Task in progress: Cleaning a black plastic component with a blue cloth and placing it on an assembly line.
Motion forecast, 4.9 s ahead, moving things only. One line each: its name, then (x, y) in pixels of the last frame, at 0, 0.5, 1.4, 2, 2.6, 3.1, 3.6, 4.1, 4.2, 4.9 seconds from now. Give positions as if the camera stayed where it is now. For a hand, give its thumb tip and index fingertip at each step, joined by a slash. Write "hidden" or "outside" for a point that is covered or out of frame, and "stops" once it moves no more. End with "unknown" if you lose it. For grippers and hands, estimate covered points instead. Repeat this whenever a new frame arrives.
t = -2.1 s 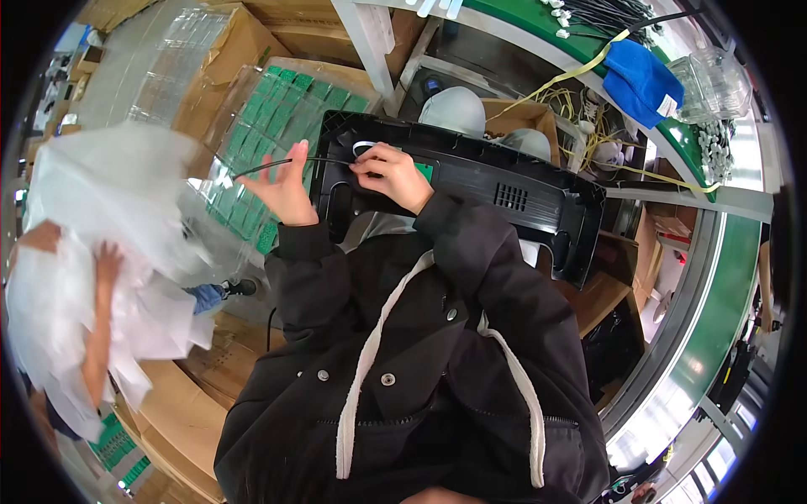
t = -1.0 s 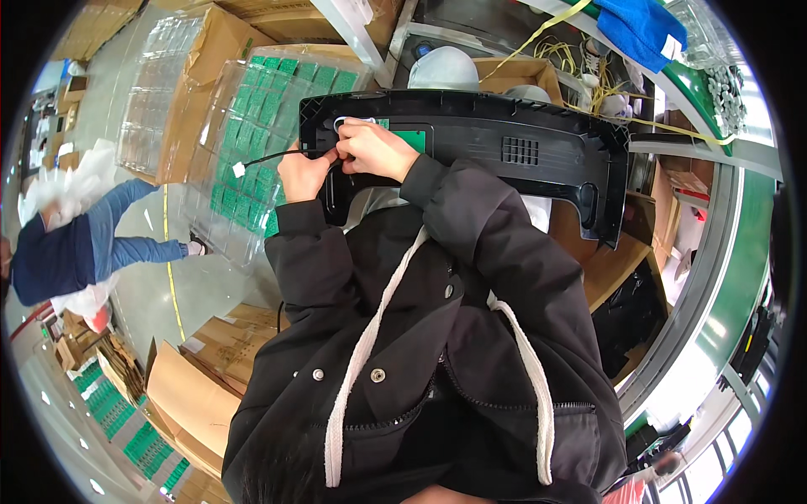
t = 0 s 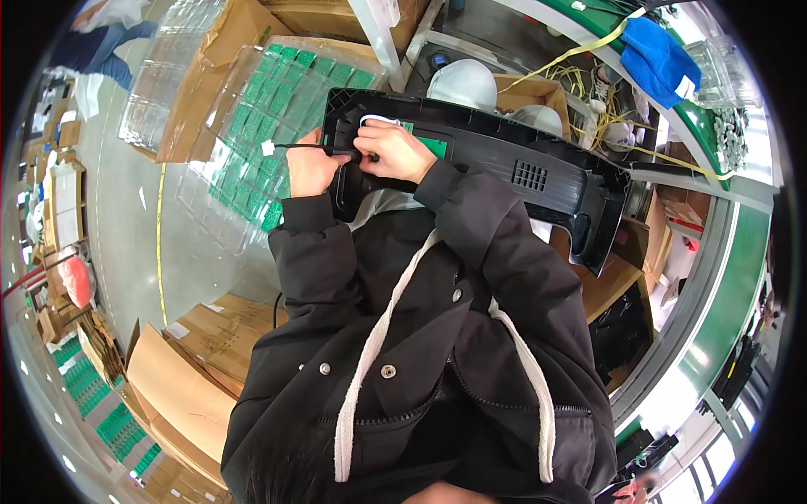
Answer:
black plastic housing with green circuit board: (477, 159) (472, 154) (741, 303) (721, 350) hidden hidden hidden hidden hidden hidden
black plastic housing with green circuit board: hidden (665, 457) (665, 457) (665, 457) (665, 457) (665, 457) (665, 457) (665, 457) (665, 457) (667, 397)
blue cloth: (659, 62) (659, 62) (659, 62) (659, 62) (659, 62) (629, 52) (611, 193) (607, 216) (615, 255) (648, 443)
left hand: (345, 155)/(329, 132) (340, 145)/(327, 115) (445, 37)/outside (495, 106)/(513, 54) (489, 143)/(503, 105) (433, 142)/(440, 109) (598, 184)/(631, 127) (599, 226)/(616, 179) (586, 246)/(610, 196) (544, 231)/(561, 213)
right hand: (367, 161)/(374, 154) (479, 149)/(485, 125) (687, 342)/(687, 342) (699, 371)/(694, 376) (724, 203)/(731, 183) (657, 55)/(669, 35) (642, 213)/(670, 182) (613, 229)/(635, 187) (632, 263)/(664, 239) (656, 432)/(648, 438)

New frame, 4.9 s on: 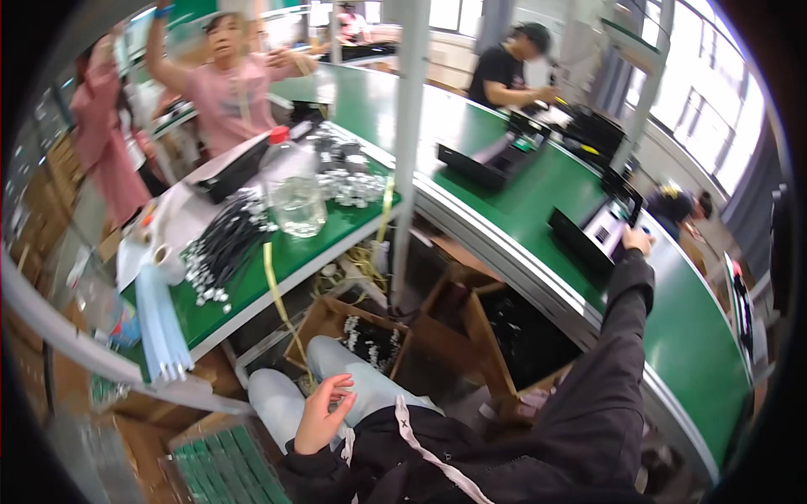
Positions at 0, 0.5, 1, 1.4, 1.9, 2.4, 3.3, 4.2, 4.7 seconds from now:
black plastic housing with green circuit board: (599, 227) (604, 228) (524, 273) (250, 374) (283, 422) (270, 438) (278, 441) (311, 405) (295, 410)
blue cloth: (644, 233) (650, 223) (594, 249) (404, 314) (321, 369) (333, 418) (310, 436) (259, 484) (431, 311)
left hand: (352, 395)/(348, 376) (345, 395)/(340, 378) (346, 413)/(340, 390) (291, 475)/(270, 437) (243, 456)/(250, 448) (239, 480)/(255, 454) (239, 496)/(259, 460) (251, 499)/(250, 479) (238, 489)/(236, 465)

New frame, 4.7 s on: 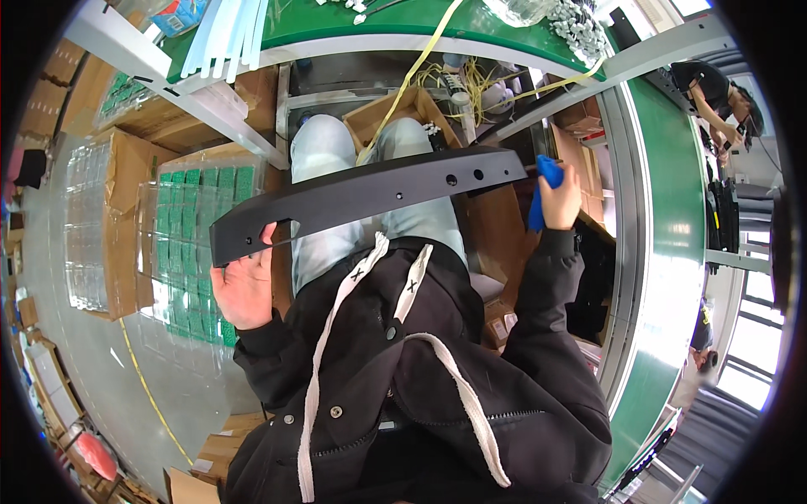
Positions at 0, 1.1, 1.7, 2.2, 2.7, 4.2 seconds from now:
black plastic housing with green circuit board: (376, 192) (367, 200) (367, 203) (368, 202) (361, 201) (349, 205)
blue cloth: (545, 189) (527, 203) (534, 43) (546, 34) (553, 41) (553, 41)
black cable with white connectors: hidden (402, 6) (402, 6) (402, 6) (407, 7) (245, 254)
left hand: (212, 258)/(227, 225) (214, 226)/(238, 206) (212, 208)/(241, 200) (214, 204)/(239, 194) (205, 241)/(221, 222) (233, 267)/(240, 272)
right hand: (540, 176)/(555, 164) (529, 183)/(514, 170) (550, 23)/(566, 19) (556, 30)/(565, 13) (388, 34)/(371, 16) (281, 245)/(269, 237)

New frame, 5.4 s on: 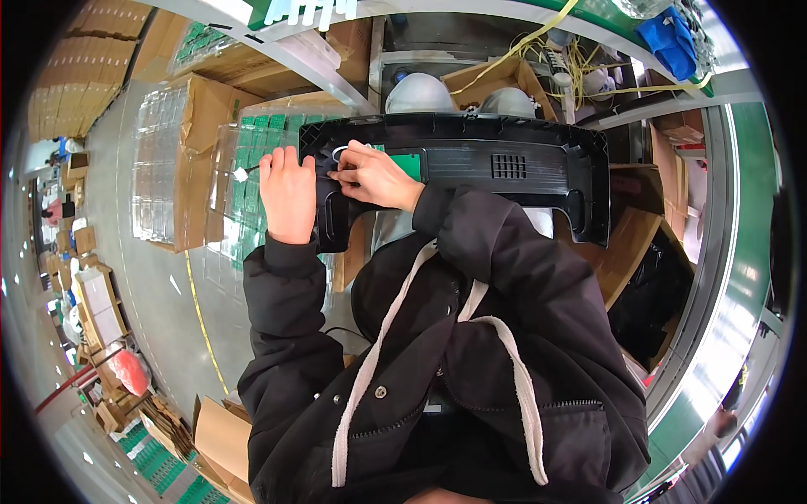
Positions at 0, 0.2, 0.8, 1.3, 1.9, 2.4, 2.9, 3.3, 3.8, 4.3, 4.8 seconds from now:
black plastic housing with green circuit board: (460, 164) (460, 164) (462, 162) (474, 165) (470, 156) (471, 160) (468, 159) (466, 159) (468, 161) (466, 160) (476, 160)
black cable with white connectors: (284, 165) (297, 162) (300, 164) (321, 183) (310, 183) (303, 178) (296, 174) (294, 172) (297, 170) (304, 169) (312, 167)
left hand: (307, 170)/(304, 171) (312, 165)/(309, 164) (315, 165)/(313, 165) (340, 177)/(333, 173) (335, 174)/(333, 171) (345, 179)/(336, 170) (341, 179)/(332, 167) (335, 175)/(330, 166) (343, 172)/(336, 169) (337, 173)/(333, 174) (348, 175)/(344, 174)
right hand: (346, 188)/(338, 179) (344, 189)/(337, 180) (350, 193)/(349, 181) (369, 188)/(367, 178) (370, 191)/(370, 182) (370, 191)/(371, 181) (368, 190)/(367, 181) (358, 185)/(358, 180) (372, 185)/(371, 179) (365, 189)/(367, 180) (373, 187)/(373, 178)

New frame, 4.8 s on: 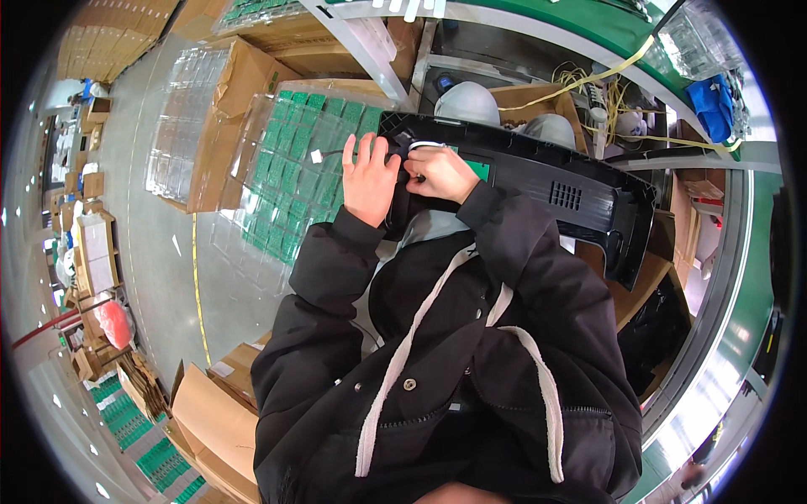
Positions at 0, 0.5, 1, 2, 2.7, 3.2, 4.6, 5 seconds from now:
black plastic housing with green circuit board: (521, 179) (518, 184) (522, 185) hidden (747, 294) hidden hidden hidden
blue cloth: (711, 108) (711, 108) (711, 108) (711, 108) (711, 108) (711, 108) (589, 181) (606, 208)
left hand: (393, 168)/(390, 165) (390, 173)/(396, 156) (392, 170)/(396, 138) (512, 208)/(542, 212) (422, 173)/(416, 140) (463, 196)/(463, 157) (581, 149)/(574, 115) (588, 198)/(595, 191)
right hand: (415, 184)/(417, 175) (412, 184)/(410, 174) (426, 183)/(429, 175) (740, 368)/(739, 369) (747, 331)/(744, 336) (747, 142)/(751, 144) (647, 187)/(628, 154) (643, 189)/(641, 164)

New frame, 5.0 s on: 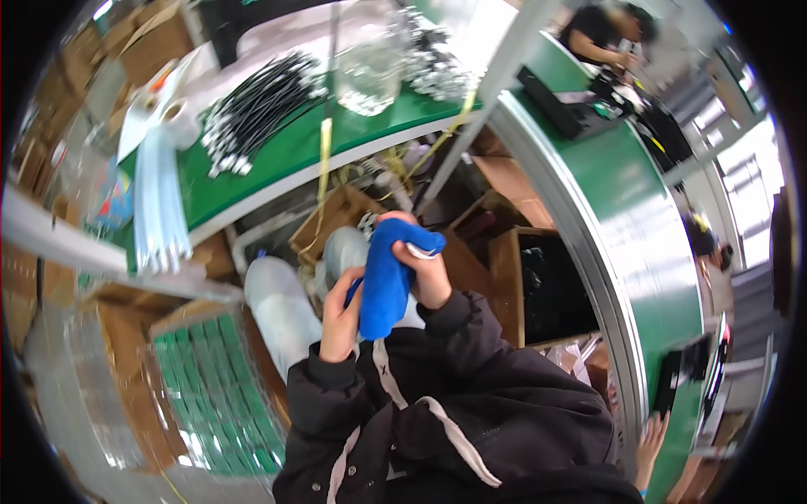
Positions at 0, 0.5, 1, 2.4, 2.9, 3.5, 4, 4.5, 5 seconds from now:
blue cloth: (391, 273) (562, 306) (581, 322) (368, 315) (358, 317) (368, 332) (357, 350) (354, 339) (355, 336)
left hand: (367, 285)/(371, 273) (312, 277)/(319, 272) (292, 268)/(299, 264) (302, 302)/(308, 299) (300, 318)/(306, 313) (307, 308)/(314, 305) (288, 309)/(293, 305) (292, 308)/(299, 306) (297, 308)/(305, 306)
right hand: (392, 242)/(384, 221) (575, 284)/(586, 256) (592, 303)/(598, 287) (354, 295)/(340, 307) (341, 297)/(329, 311) (347, 311)/(333, 319) (335, 331)/(323, 345) (337, 323)/(325, 337) (335, 319)/(322, 331)

